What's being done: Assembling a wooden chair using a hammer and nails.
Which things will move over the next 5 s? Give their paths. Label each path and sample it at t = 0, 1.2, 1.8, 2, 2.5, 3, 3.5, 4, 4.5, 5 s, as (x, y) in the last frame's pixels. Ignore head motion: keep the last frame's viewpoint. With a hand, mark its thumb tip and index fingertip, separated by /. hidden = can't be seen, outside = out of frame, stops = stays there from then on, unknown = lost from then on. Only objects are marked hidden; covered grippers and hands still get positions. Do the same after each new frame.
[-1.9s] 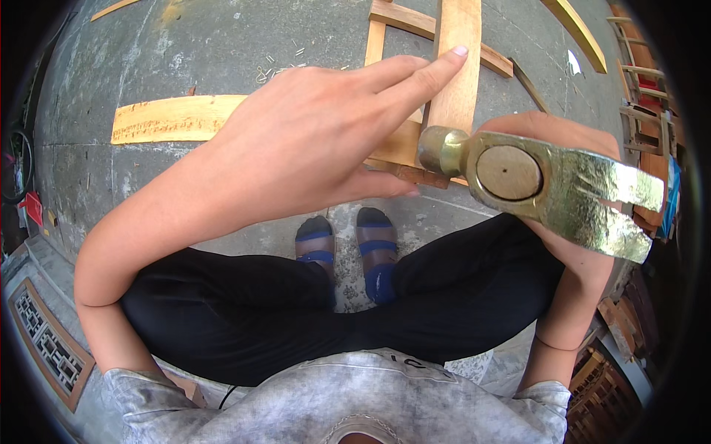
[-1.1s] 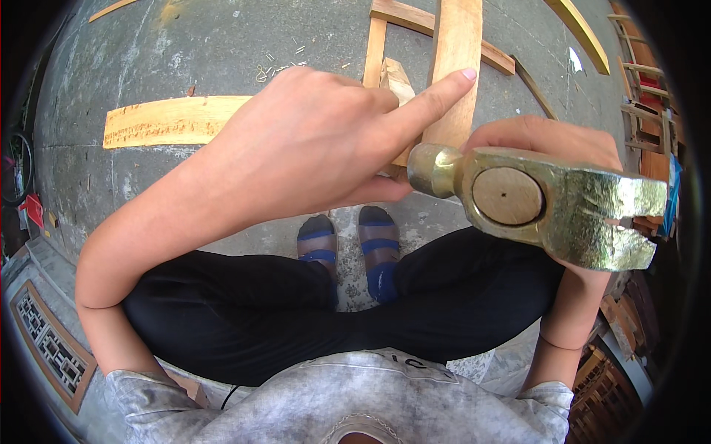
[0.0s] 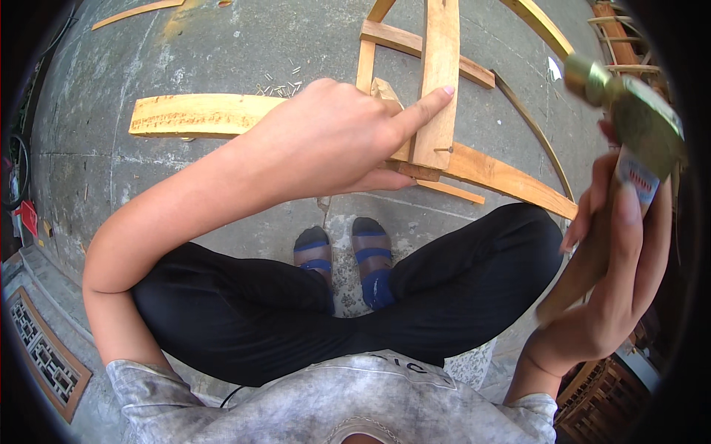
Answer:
claw hammer with wooden handle: (617, 205) (506, 254) (489, 301) (472, 310) (445, 369) (444, 388) (453, 380) (469, 304) (492, 287) (516, 315)
wooden chair frame: (422, 150) (421, 147) (419, 154) (413, 146) (403, 149) (405, 147) (407, 145) (415, 150) stops
left hand: (394, 179)/(454, 93) (400, 174)/(447, 91) (397, 168)/(433, 73) (384, 169)/(404, 75) (390, 161)/(418, 62) (395, 164)/(422, 63) (393, 164)/(433, 70) (402, 163)/(428, 67) (402, 160)/(431, 69) (399, 164)/(422, 71)
right hand: (643, 191)/(622, 125) (505, 237)/(504, 188) (511, 298)/(498, 244) (484, 308)/(475, 264) (452, 367)/(455, 323) (454, 386)/(463, 344) (474, 370)/(468, 350) (511, 278)/(495, 230) (547, 245)/(515, 208) (576, 290)/(548, 225)

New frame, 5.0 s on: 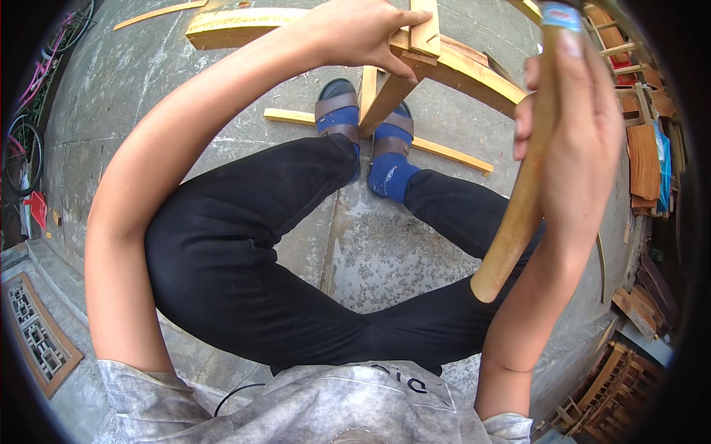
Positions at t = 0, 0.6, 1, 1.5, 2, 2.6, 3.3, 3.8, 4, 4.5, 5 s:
claw hammer with wooden handle: (541, 128) (486, 126) (533, 129) (537, 103) (504, 114) (680, 206) (635, 278) (537, 134) (482, 107) (467, 96) (474, 92)
left hand: (410, 76)/(418, 12) (420, 76)/(426, 13) (420, 76)/(426, 11) (417, 74)/(421, 7) (413, 76)/(424, 11) (380, 72)/outside (353, 94)/(356, 102) (385, 23)/(409, 35) (399, 26)/(429, 56) (395, 32)/(430, 48) (414, 25)/(428, 42)
right hand: (554, 40)/(522, 41) (502, 62)/(480, 80) (566, 76)/(529, 82) (582, 57)/(542, 48) (476, 61)/(473, 51) (474, 70)/(470, 60) (486, 61)/(468, 58) (489, 68)/(475, 64) (484, 69)/(472, 65) (479, 67)/(472, 58) (489, 64)/(477, 60)

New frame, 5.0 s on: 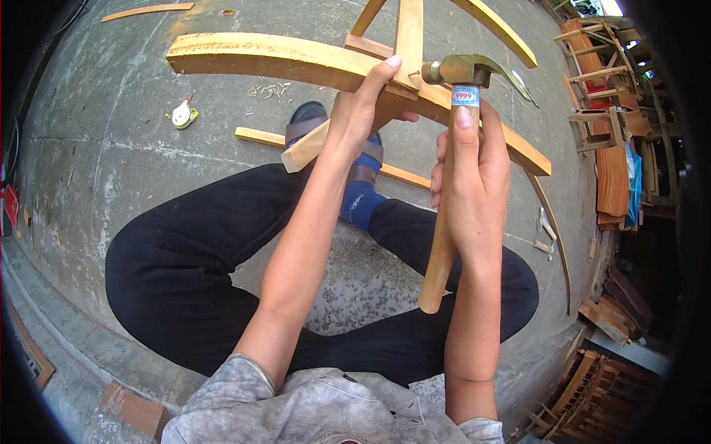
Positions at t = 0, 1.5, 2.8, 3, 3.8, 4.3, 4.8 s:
claw hammer with wooden handle: (458, 161) (490, 167) (400, 192) (377, 180) stops
wooden chair frame: (402, 87) (407, 88) (392, 88) (389, 81) (373, 84) (386, 82) (395, 79)
short loose wooden beam: (308, 148) (308, 148) (308, 148) (304, 135) (286, 117) (330, 97) hidden
left hand: (398, 60)/(407, 74) (403, 63)/(411, 74) (401, 68)/(411, 82) (408, 65)/(416, 81) (412, 70)/(419, 83) (411, 67)/(423, 84) (401, 63)/(408, 88)
right hand: (469, 110)/(456, 101) (500, 129)/(488, 110) (398, 154)/(411, 142) (362, 121)/(372, 110) (326, 101)/(315, 100) (395, 78)/(373, 73) (397, 71)/(376, 68)

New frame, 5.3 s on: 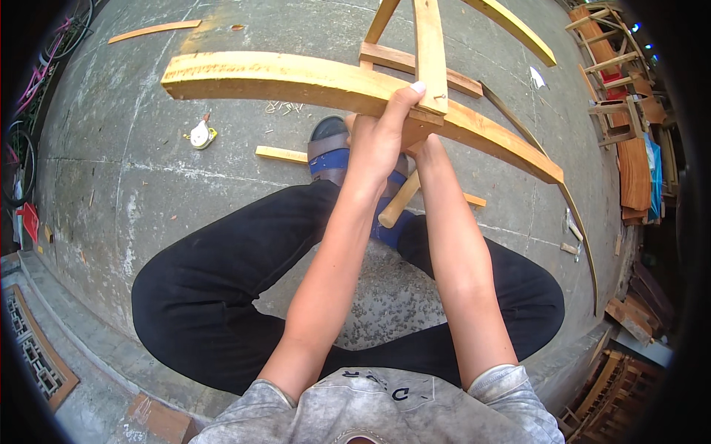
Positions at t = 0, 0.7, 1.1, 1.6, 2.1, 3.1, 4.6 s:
short loose wooden beam: hidden hidden hidden (424, 141) (441, 141) (430, 143) (421, 142)
left hand: (423, 86)/(415, 94) (416, 83)/(417, 97) (414, 85)/(409, 97) (415, 85)/(414, 99) (415, 83)/(416, 98) (415, 87)/(416, 96) (405, 88)/(414, 92)
right hand: (406, 86)/(386, 86) (418, 79)/(393, 77) (422, 86)/(397, 84) (431, 89)/(407, 87) (420, 97)/(416, 104) (433, 91)/(411, 91) (433, 102)/(408, 100)

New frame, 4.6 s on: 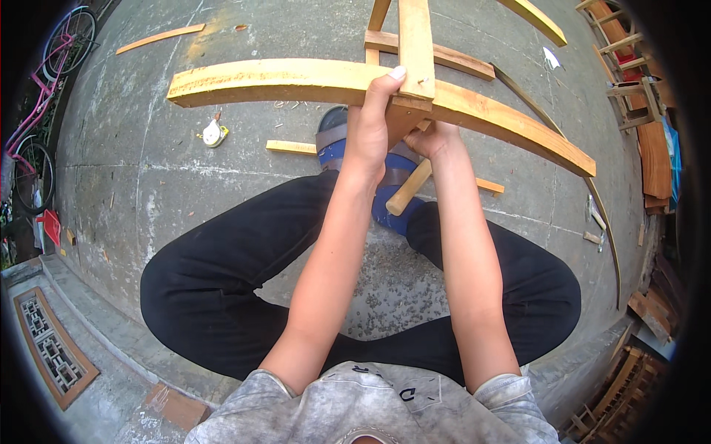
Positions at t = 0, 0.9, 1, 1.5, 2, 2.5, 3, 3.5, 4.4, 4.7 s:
claw hammer with wooden handle: (411, 186) (431, 174) (433, 178) (526, 232) (562, 207) (570, 207) (495, 189) (479, 190) (489, 192) (483, 191)
left hand: (395, 70)/(411, 74) (405, 71)/(414, 77) (400, 71)/(409, 78) (405, 70)/(410, 71) (403, 69)/(411, 69) (405, 72)/(409, 72) (408, 72)/(410, 72) (407, 70)/(409, 71) (321, 53)/(331, 52) (321, 64)/(328, 63)
right hand: (439, 85)/(414, 85) (427, 167)/(427, 168) (432, 172)/(430, 172) (489, 293)/(502, 234) (527, 239)/(514, 207) (521, 252)/(514, 210) (490, 217)/(484, 202) (473, 213)/(469, 212) (483, 209)/(473, 206) (481, 213)/(473, 207)

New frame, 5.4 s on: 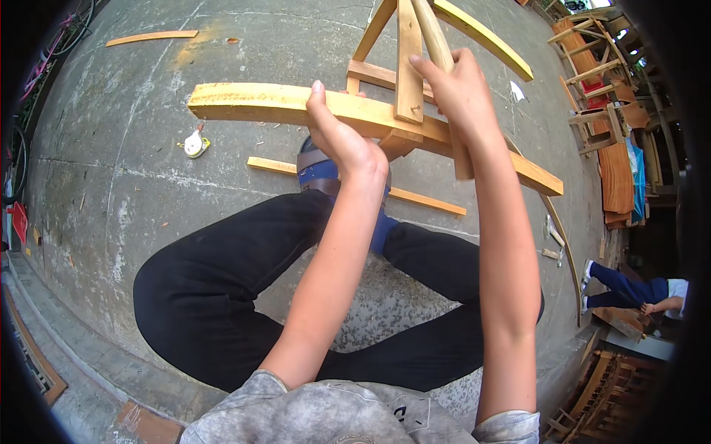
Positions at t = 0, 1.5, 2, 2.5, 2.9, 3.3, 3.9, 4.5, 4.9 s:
claw hammer with wooden handle: (441, 55) (420, 59) (421, 60) (435, 67) (432, 65) (431, 64) (431, 63) (464, 69) (476, 192)
left hand: (320, 87)/(332, 90) (397, 112)/(368, 71) (373, 143)/(424, 99) (403, 157)/(350, 112) (412, 157)/(350, 119) (411, 150)/(392, 70) (405, 154)/(410, 69) (406, 154)/(424, 88) (407, 153)/(422, 89)
right hand: (423, 59)/(451, 64) (399, 59)/(424, 57) (401, 67)/(428, 64) (416, 67)/(438, 69) (407, 64)/(428, 63) (409, 68)/(430, 69) (411, 71)/(433, 65) (443, 73)/(460, 75) (464, 209)/(460, 209)

